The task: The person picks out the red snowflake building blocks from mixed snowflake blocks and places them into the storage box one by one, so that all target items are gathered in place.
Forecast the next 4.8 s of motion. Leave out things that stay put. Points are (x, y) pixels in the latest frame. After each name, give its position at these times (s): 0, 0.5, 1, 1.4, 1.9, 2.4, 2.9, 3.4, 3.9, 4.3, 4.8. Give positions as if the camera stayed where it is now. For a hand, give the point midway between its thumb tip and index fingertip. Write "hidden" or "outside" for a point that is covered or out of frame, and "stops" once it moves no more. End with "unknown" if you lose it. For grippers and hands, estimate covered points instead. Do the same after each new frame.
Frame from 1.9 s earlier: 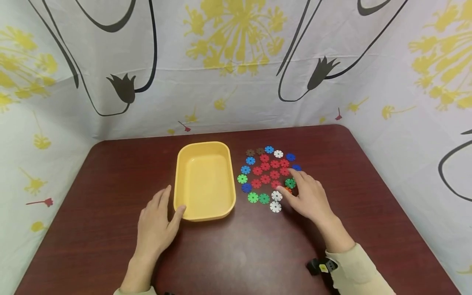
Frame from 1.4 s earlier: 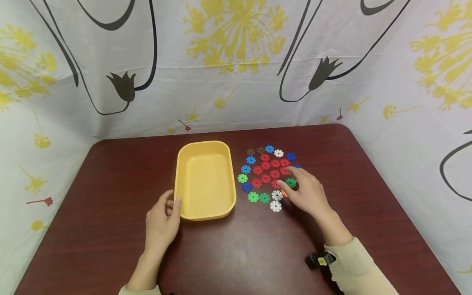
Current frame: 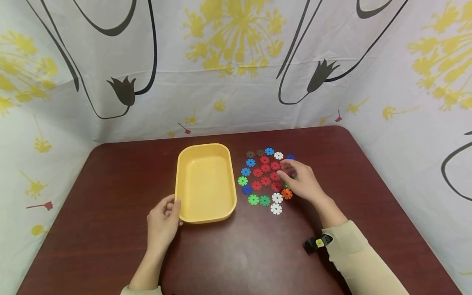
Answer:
red snowflake block: (275, 176) (275, 176) (275, 176) (275, 176) (275, 176) (275, 176) (275, 175) (275, 174) (272, 167) (267, 161) (256, 159)
right hand: (283, 169) (282, 170) (279, 170) (278, 174) (278, 175) (279, 177) (279, 177) (276, 176) (273, 170) (268, 164) (257, 161)

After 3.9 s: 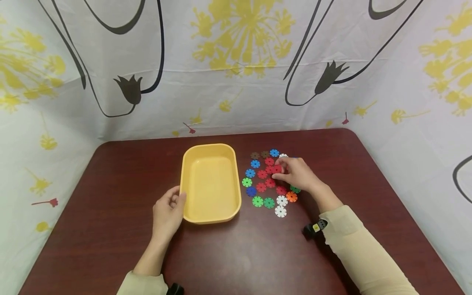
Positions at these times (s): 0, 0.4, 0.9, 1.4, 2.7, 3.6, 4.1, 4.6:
red snowflake block: (277, 170) (272, 163) (261, 161) (246, 160) (212, 161) (203, 161) (205, 167) (206, 170)
right hand: (278, 172) (274, 165) (262, 162) (248, 162) (214, 162) (205, 162) (206, 168) (209, 167)

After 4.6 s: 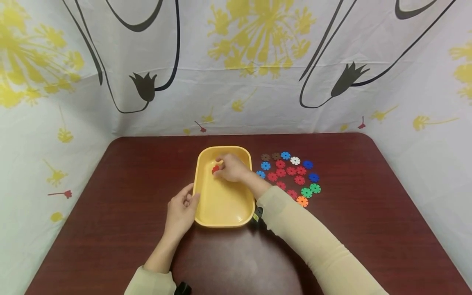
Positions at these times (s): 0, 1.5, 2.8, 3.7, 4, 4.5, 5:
right hand: (219, 167) (235, 154) (272, 164) (280, 177) (281, 181) (284, 187) (284, 187)

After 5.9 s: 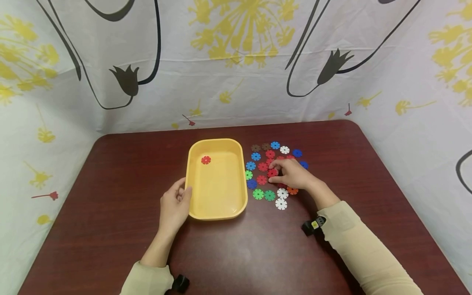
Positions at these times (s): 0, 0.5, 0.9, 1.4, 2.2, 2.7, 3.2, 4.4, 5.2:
red snowflake block: (273, 173) (270, 164) (265, 159) (250, 154) (225, 155) (219, 156) (214, 157) (205, 162) (208, 168)
right hand: (272, 176) (270, 166) (265, 160) (251, 156) (226, 157) (219, 157) (214, 159) (206, 164) (212, 168)

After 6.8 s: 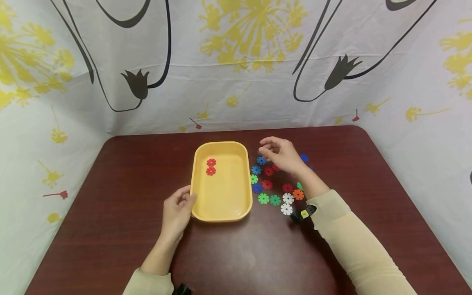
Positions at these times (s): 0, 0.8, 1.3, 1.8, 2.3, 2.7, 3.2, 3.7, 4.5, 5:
red snowflake block: (268, 171) (268, 171) (268, 171) (268, 172) (266, 170) (266, 171) (265, 166) (263, 160) (249, 159) (241, 157)
right hand: (264, 147) (271, 163) (271, 171) (271, 173) (268, 171) (267, 173) (267, 169) (265, 162) (251, 161) (243, 159)

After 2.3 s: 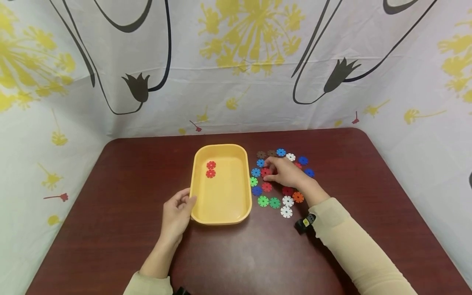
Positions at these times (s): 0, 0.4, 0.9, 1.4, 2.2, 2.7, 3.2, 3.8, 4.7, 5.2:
red snowflake block: (265, 172) (265, 173) (265, 169) (262, 163) (248, 161) (240, 159) (230, 160) (220, 164) (207, 172) (209, 179)
right hand: (267, 174) (267, 175) (266, 171) (265, 164) (251, 163) (243, 161) (232, 162) (221, 166) (210, 176) (211, 182)

